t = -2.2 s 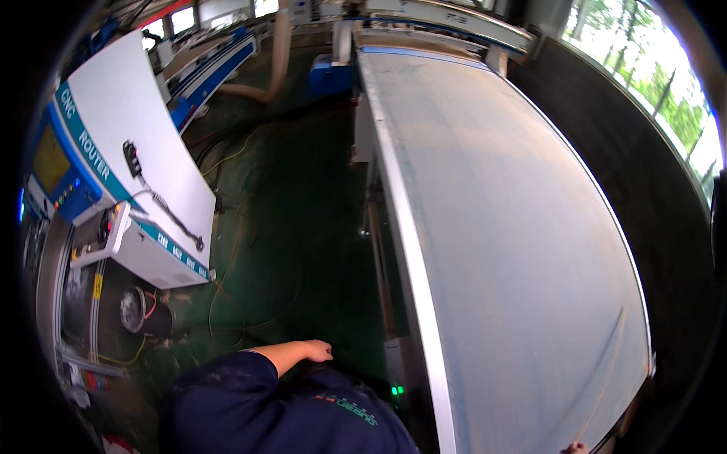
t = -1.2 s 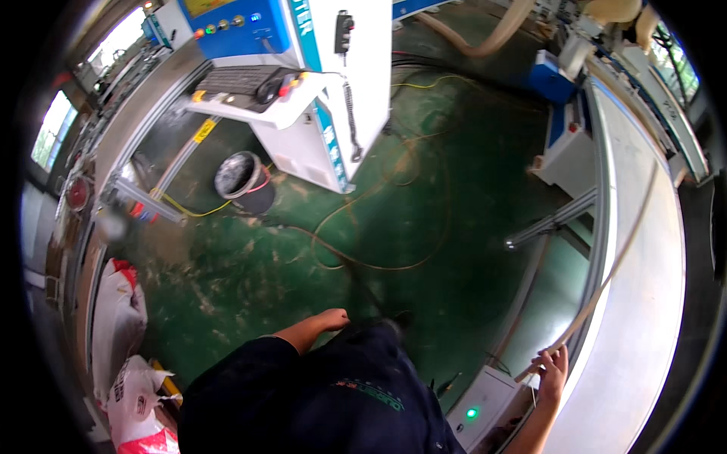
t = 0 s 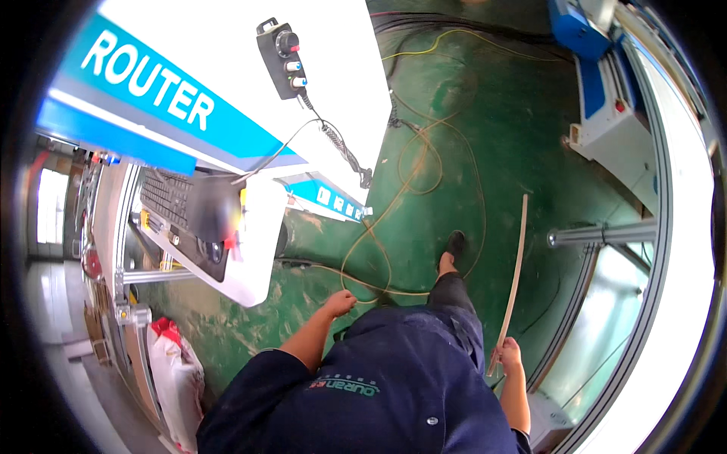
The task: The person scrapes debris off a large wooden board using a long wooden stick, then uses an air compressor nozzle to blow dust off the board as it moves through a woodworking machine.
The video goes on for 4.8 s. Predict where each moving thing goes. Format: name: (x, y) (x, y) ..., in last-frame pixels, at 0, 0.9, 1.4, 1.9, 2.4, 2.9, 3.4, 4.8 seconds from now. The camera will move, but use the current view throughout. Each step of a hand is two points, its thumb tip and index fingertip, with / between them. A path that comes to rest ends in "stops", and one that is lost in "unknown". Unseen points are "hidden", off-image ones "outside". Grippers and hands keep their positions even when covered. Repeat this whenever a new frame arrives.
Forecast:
long thin wooden stick: (516, 284) (517, 214) (419, 239) (289, 254) (227, 289) stops
green air blow gun: (280, 268) (280, 268) (280, 268) (280, 268) (280, 268) (280, 268) (280, 268) (270, 355)
thin tan air hose: (346, 278) (346, 278) (346, 278) (346, 278) (346, 278) (346, 278) (346, 278) (353, 401)
left hand: (354, 297)/(352, 301) (395, 265)/(395, 269) (369, 308)/(369, 310) (336, 393)/(338, 391) (406, 413)/(409, 411) (294, 428)/(299, 428) (293, 417)/(297, 419) (275, 385)/(288, 380)
right hand: (498, 348)/(500, 342) (545, 249)/(546, 247) (487, 243)/(483, 238) (325, 283)/(325, 279) (228, 316)/(240, 321) (313, 308)/(315, 308) (313, 284)/(314, 275) (306, 399)/(308, 394)

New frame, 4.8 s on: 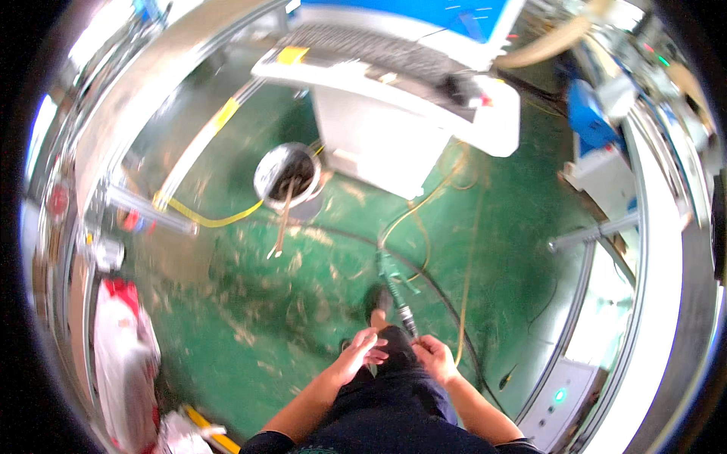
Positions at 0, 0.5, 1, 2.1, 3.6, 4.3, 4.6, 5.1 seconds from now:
green air blow gun: (392, 278) (522, 266) (653, 211) (599, 46) (544, 7) (568, 10) (577, 32) (595, 48)
thin tan air hose: (460, 346) (510, 348) (559, 252) (539, 79) (505, 16) (527, 44) (523, 39) (543, 44)
left hand: (371, 335)/(377, 332) (529, 306)/(523, 312) (593, 242)/(588, 236) (524, 72)/(523, 73) (489, 11)/(487, 11) (474, 18)/(470, 20) (483, 11)/(480, 13) (515, 13)/(514, 12)
right hand: (414, 348)/(412, 344) (519, 335)/(526, 308) (636, 216)/(636, 212) (594, 50)/(593, 48) (544, 14)/(542, 13) (582, 28)/(579, 28) (586, 48)/(582, 47) (602, 62)/(598, 61)

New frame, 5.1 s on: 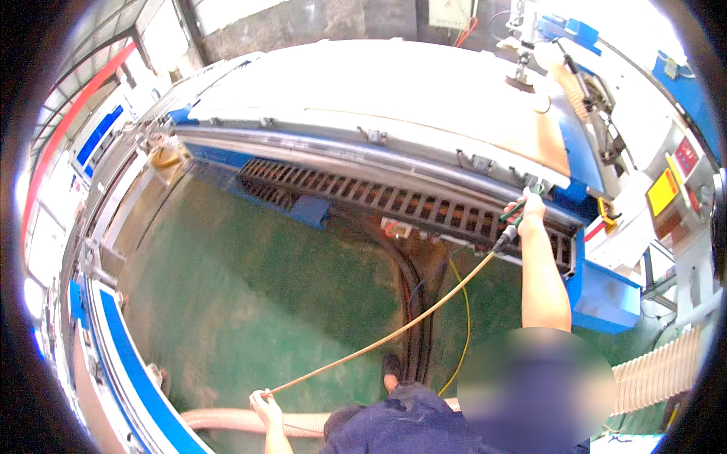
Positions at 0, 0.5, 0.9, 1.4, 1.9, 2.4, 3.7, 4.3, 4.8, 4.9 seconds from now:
green air blow gun: (527, 204) (546, 192) (510, 143) (503, 115) (520, 129) (567, 129) (572, 176) (440, 108) (348, 82) (343, 79)
thin tan air hose: (386, 338) (408, 327) (409, 283) (412, 260) (414, 264) (442, 258) (424, 274) (376, 258) (348, 256) (344, 251)
left hand: (267, 393)/(264, 396) (272, 370)/(270, 374) (288, 312)/(287, 319) (305, 281)/(306, 284) (336, 287)/(332, 288) (368, 271)/(363, 274) (349, 280)/(347, 283) (314, 303)/(315, 300) (317, 331)/(317, 331) (312, 327)/(313, 327)
right hand: (528, 188)/(522, 199) (541, 180)/(538, 189) (503, 138)/(503, 145) (496, 115)/(496, 122) (516, 132)/(515, 138) (561, 131)/(560, 137) (566, 178)/(566, 186) (441, 115)/(444, 121) (350, 86)/(354, 93) (344, 84)/(347, 90)

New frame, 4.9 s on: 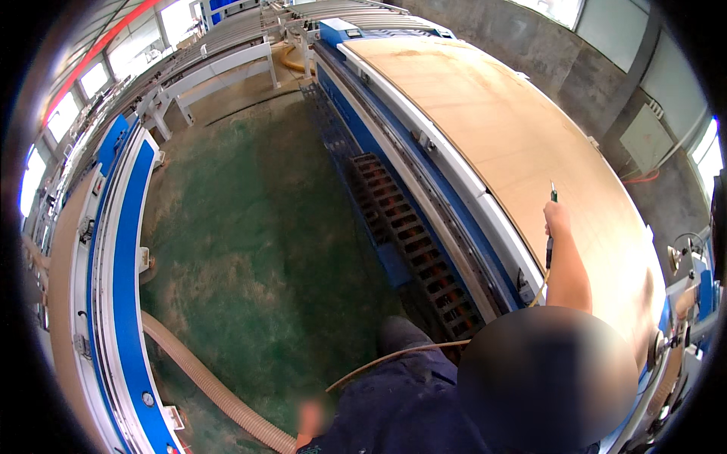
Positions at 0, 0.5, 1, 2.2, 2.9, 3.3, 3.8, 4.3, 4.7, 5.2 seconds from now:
green air blow gun: (553, 200) (550, 174) (546, 138) (463, 100) (465, 63) (436, 53) (426, 50) (394, 47) (403, 35) (389, 23)
thin tan air hose: (400, 353) (416, 305) (403, 242) (366, 196) (358, 161) (350, 160) (349, 146) (334, 145) (334, 139) (345, 117)
left hand: (319, 402)/(319, 399) (291, 339)/(291, 338) (288, 225)/(288, 231) (296, 184)/(295, 185) (295, 158)/(298, 158) (278, 159)/(280, 160) (284, 153)/(286, 152) (280, 148)/(280, 149) (280, 142)/(277, 148) (277, 126)/(275, 131)
right hand: (550, 207)/(547, 217) (545, 177)/(543, 185) (542, 143)/(539, 152) (463, 104)/(466, 112) (462, 67)/(464, 75) (434, 57)/(436, 63) (421, 54)/(426, 59) (395, 49)/(398, 54) (402, 39)/(406, 43) (387, 26)/(391, 31)

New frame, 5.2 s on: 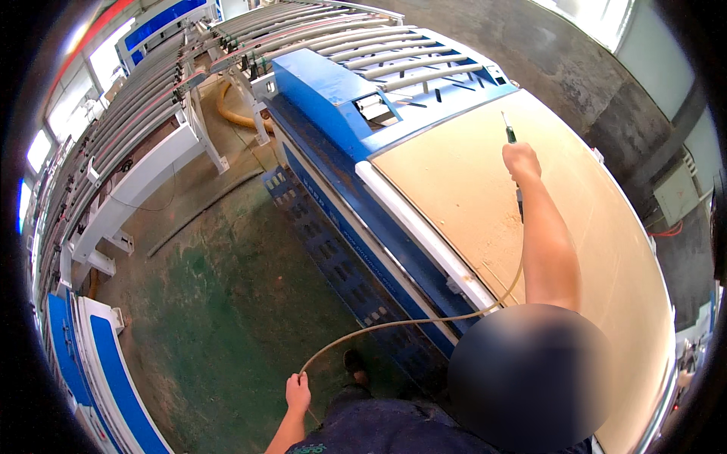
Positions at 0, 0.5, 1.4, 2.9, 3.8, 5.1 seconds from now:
green air blow gun: (511, 136) (500, 261) (501, 312) (502, 360) (508, 378) (584, 309)
thin tan air hose: (409, 321) (428, 378) (424, 385) (409, 380) (416, 386) (442, 393)
left hand: (306, 376)/(303, 378) (312, 374)/(315, 367) (320, 373)/(319, 374) (313, 365)/(314, 364) (330, 362)/(325, 366) (332, 382)/(332, 382)
right hand: (512, 152)/(512, 158) (505, 273)/(509, 274) (494, 327)/(502, 325) (490, 370)/(497, 371) (497, 387)/(505, 386) (580, 319)/(574, 328)

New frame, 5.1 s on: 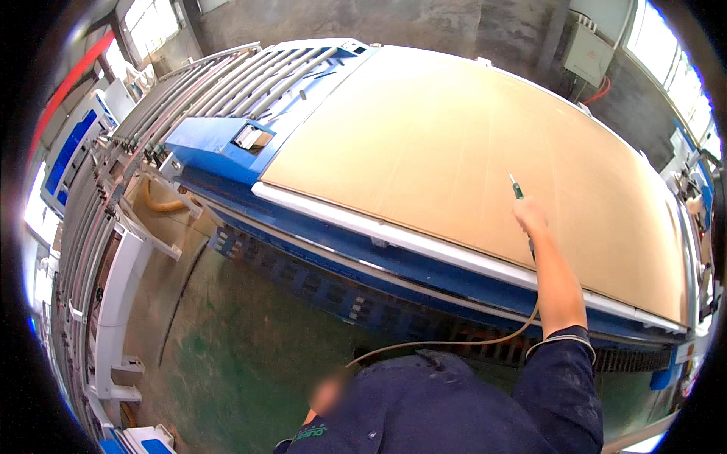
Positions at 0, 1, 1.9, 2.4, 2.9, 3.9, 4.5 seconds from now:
green air blow gun: (518, 193) (515, 115) (516, 118) (440, 208) (415, 208) (579, 193) (603, 229)
thin tan air hose: (443, 343) (471, 322) (475, 319) (467, 333) (456, 327) (470, 322) (466, 345)
left hand: (338, 382)/(340, 382) (382, 407)/(382, 406) (387, 395)/(383, 399) (385, 387)/(381, 391) (381, 390)/(376, 393) (364, 345)/(361, 349) (369, 352)/(366, 355)
right hand: (520, 205)/(521, 216) (518, 125)/(517, 134) (519, 126)/(522, 135) (455, 209)/(452, 204) (430, 213)/(429, 208) (576, 203)/(577, 209) (599, 240)/(600, 247)

